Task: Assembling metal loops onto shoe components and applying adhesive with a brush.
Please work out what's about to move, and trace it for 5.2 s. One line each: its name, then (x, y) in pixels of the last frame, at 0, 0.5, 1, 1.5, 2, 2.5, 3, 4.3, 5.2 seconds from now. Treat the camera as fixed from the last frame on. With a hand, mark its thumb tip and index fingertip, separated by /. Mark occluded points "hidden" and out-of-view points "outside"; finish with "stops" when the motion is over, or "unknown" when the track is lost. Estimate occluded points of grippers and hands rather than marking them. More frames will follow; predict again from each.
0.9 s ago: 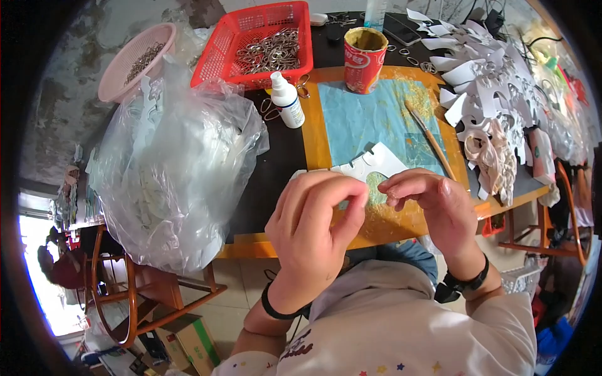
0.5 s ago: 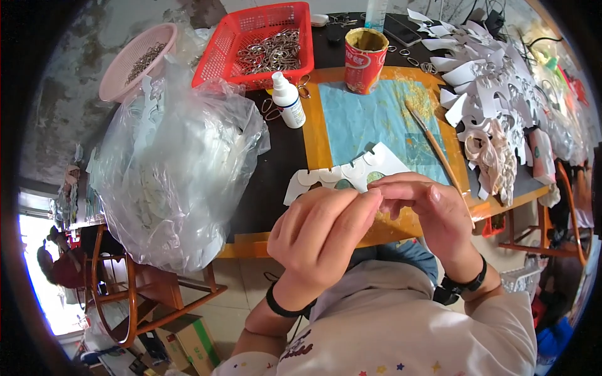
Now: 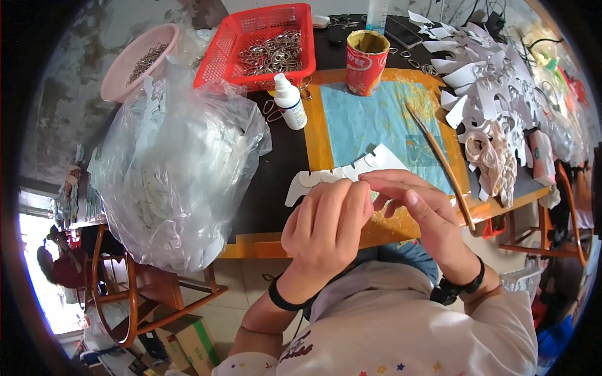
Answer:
left hand: (353, 189)/(356, 184) (349, 188)/(342, 182) (333, 197)/(329, 194) (344, 208)/(337, 195) (339, 211)/(338, 203) (335, 221)/(328, 217) (337, 222)/(330, 215) (347, 226)/(337, 215) (353, 241)/(344, 236)
right hand: (413, 191)/(370, 188) (415, 185)/(367, 186) (382, 204)/(349, 196) (404, 203)/(360, 204) (381, 221)/(355, 208) (392, 226)/(348, 219) (411, 215)/(355, 215) (413, 222)/(355, 215) (391, 234)/(361, 188)

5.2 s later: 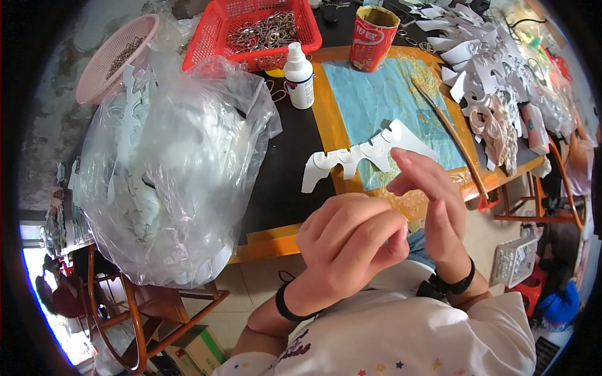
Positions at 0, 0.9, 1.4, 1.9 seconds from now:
left hand: (399, 218)/(394, 213) (372, 184)/(371, 180) (370, 184)/(366, 185) (380, 186)/(379, 174)
right hand: (444, 204)/(399, 161) (460, 195)/(402, 161) (459, 192)/(405, 155) (468, 157)/(422, 134)

